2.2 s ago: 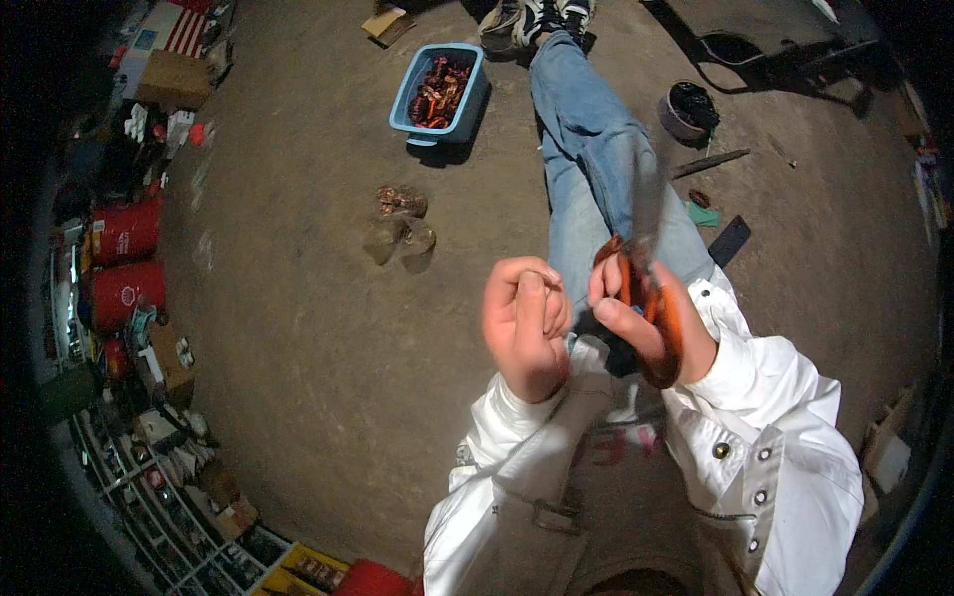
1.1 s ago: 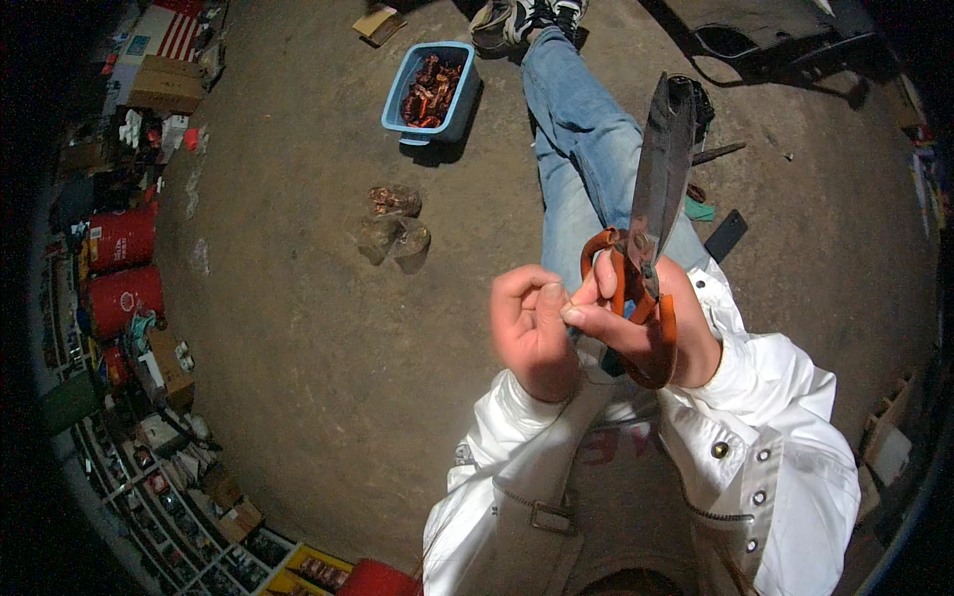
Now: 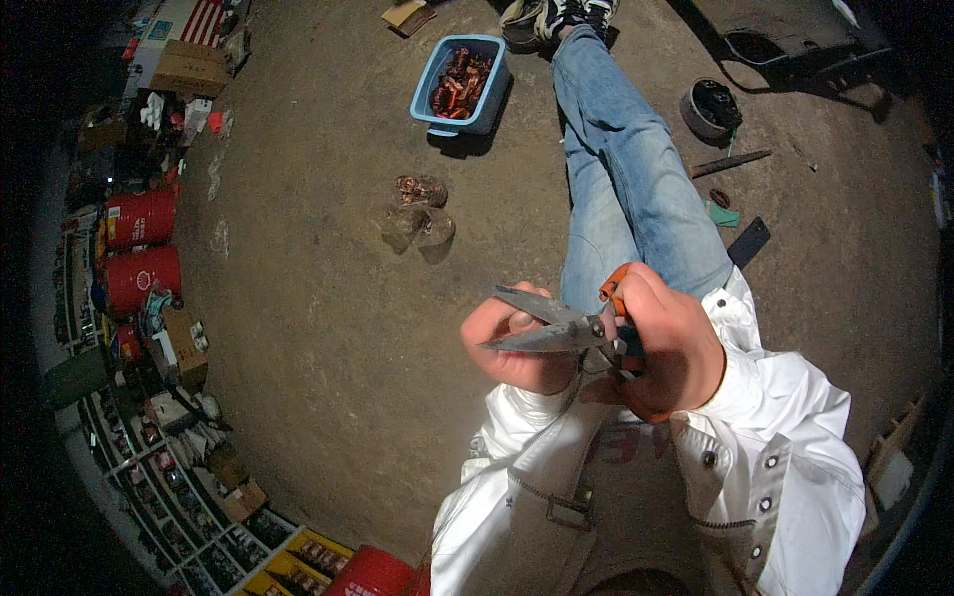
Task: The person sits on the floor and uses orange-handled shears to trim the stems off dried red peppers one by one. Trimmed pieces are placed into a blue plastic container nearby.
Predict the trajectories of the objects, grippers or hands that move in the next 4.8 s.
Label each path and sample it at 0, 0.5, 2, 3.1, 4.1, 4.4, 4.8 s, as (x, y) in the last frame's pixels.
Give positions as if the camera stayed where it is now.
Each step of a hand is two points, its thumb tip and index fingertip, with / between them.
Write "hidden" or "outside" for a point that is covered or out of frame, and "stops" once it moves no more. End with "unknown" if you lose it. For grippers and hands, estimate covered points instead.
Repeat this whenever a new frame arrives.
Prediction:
orange-handled shears: (593, 331) (594, 329) (590, 329) (594, 322) (620, 290) (660, 239) (622, 288)
thin wire strand: (578, 365) (577, 364) (578, 364) (579, 371) (550, 319) (552, 287) (562, 284)
left hand: (519, 307)/(536, 311) (516, 309)/(536, 320) (515, 300)/(523, 325) (520, 293)/(504, 285) (552, 277)/(544, 271) (556, 280)/(548, 282) (559, 276)/(548, 280)
right hand: (600, 386)/(621, 311) (593, 383)/(620, 316) (606, 360)/(612, 312) (606, 365)/(615, 328) (612, 332)/(644, 261) (633, 292)/(672, 240) (628, 333)/(653, 265)

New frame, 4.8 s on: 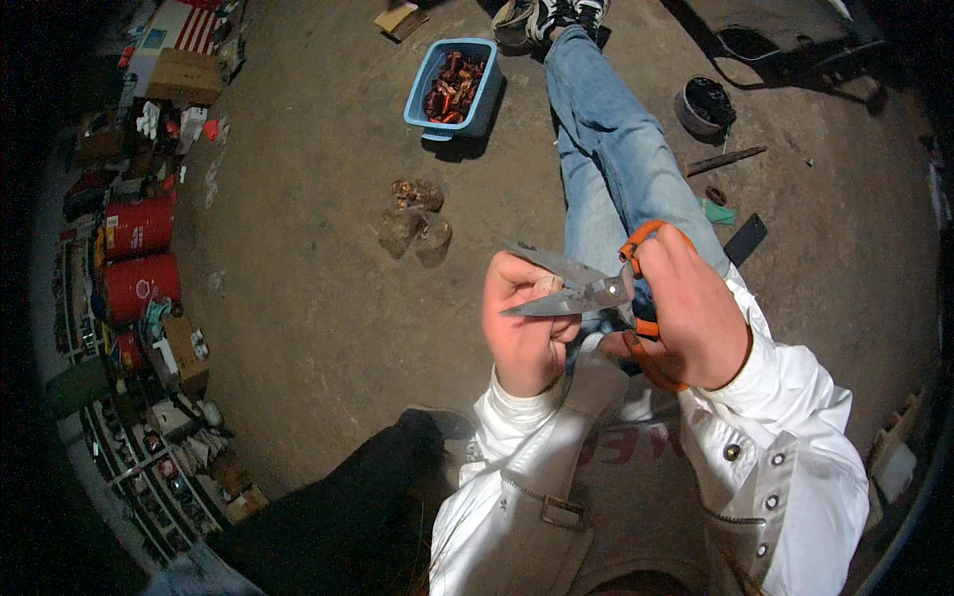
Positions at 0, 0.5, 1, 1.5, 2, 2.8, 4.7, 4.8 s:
orange-handled shears: (614, 291) (624, 283) (617, 283) (619, 295) (616, 288) (617, 297) (670, 225) (681, 225)
thin wire strand: (553, 288) (540, 278) (535, 331) (545, 286) (530, 339) (546, 311) (583, 285) (591, 279)
left hand: (550, 280)/(539, 285) (532, 280)/(540, 277) (532, 271)/(532, 260) (546, 281)/(533, 286) (539, 273)/(542, 264) (540, 283)/(530, 288) (572, 293)/(573, 281) (569, 296)/(571, 280)
right hand: (621, 336)/(645, 267) (611, 339)/(638, 285) (616, 331)/(643, 250) (613, 337)/(646, 277) (612, 336)/(641, 261) (608, 343)/(643, 288) (598, 285)/(608, 280) (605, 288)/(616, 278)

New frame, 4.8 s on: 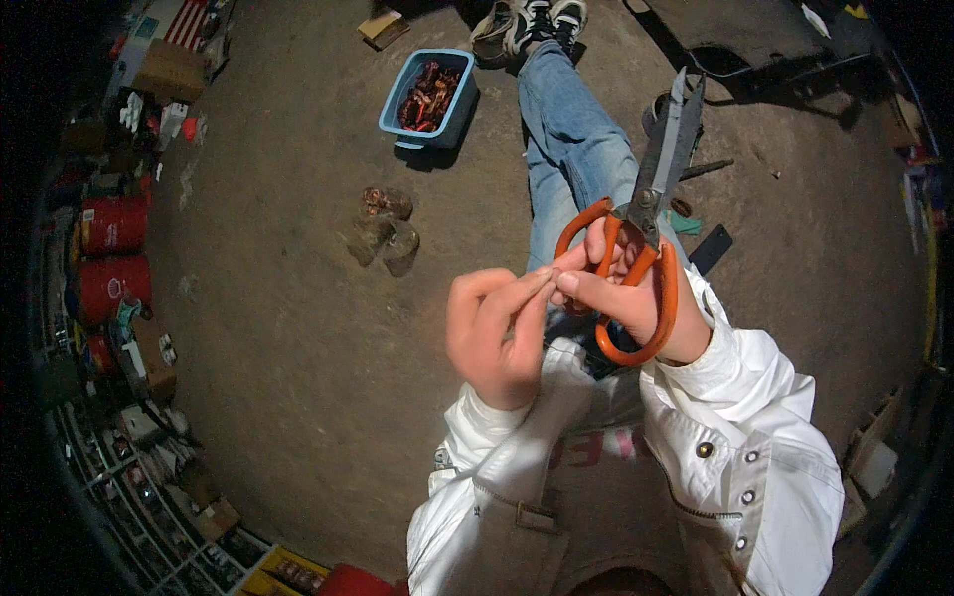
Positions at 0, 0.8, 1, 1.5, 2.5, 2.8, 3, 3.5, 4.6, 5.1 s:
orange-handled shears: (642, 219) (657, 221) (651, 212) (668, 234) (706, 141) (699, 107) (676, 102) (711, 91) (704, 198) (707, 210)
thin wire strand: (556, 273) (547, 300) (570, 284) (379, 265) (324, 274) (350, 288) (333, 305) (389, 262) (611, 269) (623, 277)
left hand: (535, 291)/(536, 273) (506, 295)/(504, 290) (527, 301)/(531, 283) (358, 286)/(350, 273) (312, 293)/(315, 273) (340, 300)/(336, 286) (328, 316)/(323, 307) (387, 272)/(387, 274) (570, 258)/(577, 267) (572, 260)/(578, 274)
right hand: (569, 280)/(579, 271) (598, 302)/(623, 280) (607, 271)/(628, 254) (656, 342)/(659, 284) (658, 146)/(663, 161) (664, 127)/(682, 132) (657, 116)/(667, 118) (696, 131)/(693, 105) (665, 291)/(686, 251) (681, 316)/(691, 267)

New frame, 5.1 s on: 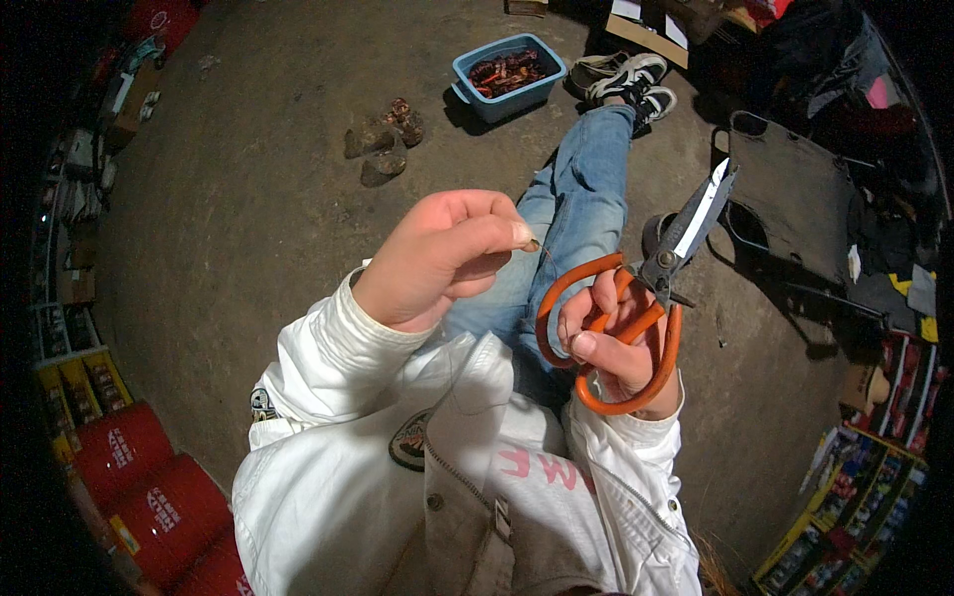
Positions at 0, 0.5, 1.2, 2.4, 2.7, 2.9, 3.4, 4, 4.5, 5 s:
orange-handled shears: (653, 277) (650, 277) (640, 274) (678, 288) (675, 286) (685, 296) (624, 332) (596, 330) (592, 331) (589, 325)
thin wire strand: (549, 274) (548, 266) (542, 247) (537, 266) (567, 325) (563, 318) (560, 300) (552, 302) (549, 298) (541, 288)
left hand: (519, 227)/(516, 243) (519, 224)/(513, 233) (510, 201)/(509, 213) (488, 234)/(482, 211) (541, 331)/(548, 315) (540, 309)/(541, 325) (533, 286)/(542, 306) (535, 311)/(542, 295) (526, 315)/(538, 294) (508, 297)/(524, 284)
right hand: (574, 345)/(608, 315) (572, 353)/(604, 312) (569, 337)/(591, 298) (586, 346)/(623, 298) (581, 354)/(617, 307) (576, 346)/(623, 300) (544, 378)/(623, 309) (543, 368)/(617, 314) (538, 368)/(613, 307) (533, 364)/(615, 306)

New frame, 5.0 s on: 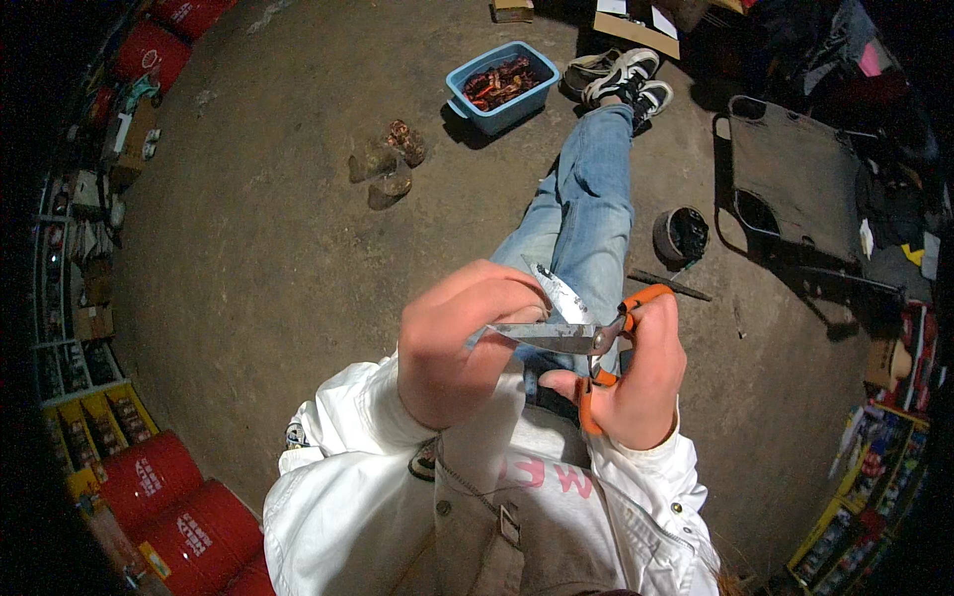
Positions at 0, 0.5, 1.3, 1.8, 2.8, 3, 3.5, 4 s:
thin wire strand: (544, 311) (539, 309) (545, 302) (539, 298) (544, 306) (544, 309) (548, 290) (545, 288)
left hand: (514, 323)/(528, 310) (511, 314)/(524, 308) (517, 308)/(528, 300) (516, 312)/(523, 302) (521, 310)/(531, 301) (524, 312)/(529, 304) (521, 288)/(543, 298) (514, 293)/(534, 294)
right hand: (546, 381)/(621, 320) (545, 372)/(617, 321) (546, 364)/(612, 314) (541, 357)/(614, 318) (542, 357)/(615, 305) (546, 350)/(613, 310) (555, 362)/(595, 317) (536, 360)/(598, 319)

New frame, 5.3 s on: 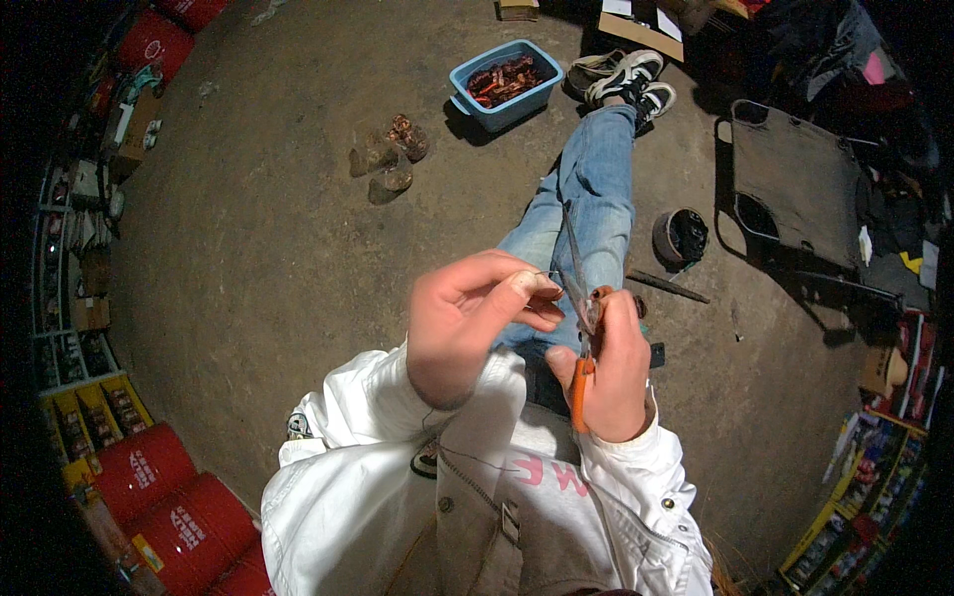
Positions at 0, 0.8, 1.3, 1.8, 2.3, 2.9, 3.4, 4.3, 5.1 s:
orange-handled shears: (586, 320) (593, 312) (591, 313) (585, 317) (591, 313) (591, 313) (674, 301) (759, 316) (728, 322)
thin wire strand: (549, 277) (547, 293) (547, 294) (545, 286) (548, 298) (546, 292) (577, 296) (626, 298) (604, 301)
left hand: (525, 284)/(544, 286) (528, 290)/(547, 285) (521, 286)/(545, 280) (522, 285)/(546, 290) (522, 292)/(551, 290) (523, 291)/(548, 293) (552, 301)/(572, 310) (552, 303)/(567, 309) (564, 309)/(565, 307)
right hand: (546, 353)/(591, 310) (546, 336)/(611, 302) (541, 340)/(607, 304) (535, 345)/(594, 314) (542, 342)/(605, 307) (535, 351)/(604, 305) (599, 321)/(623, 314) (690, 294)/(714, 299) (642, 320)/(678, 316)

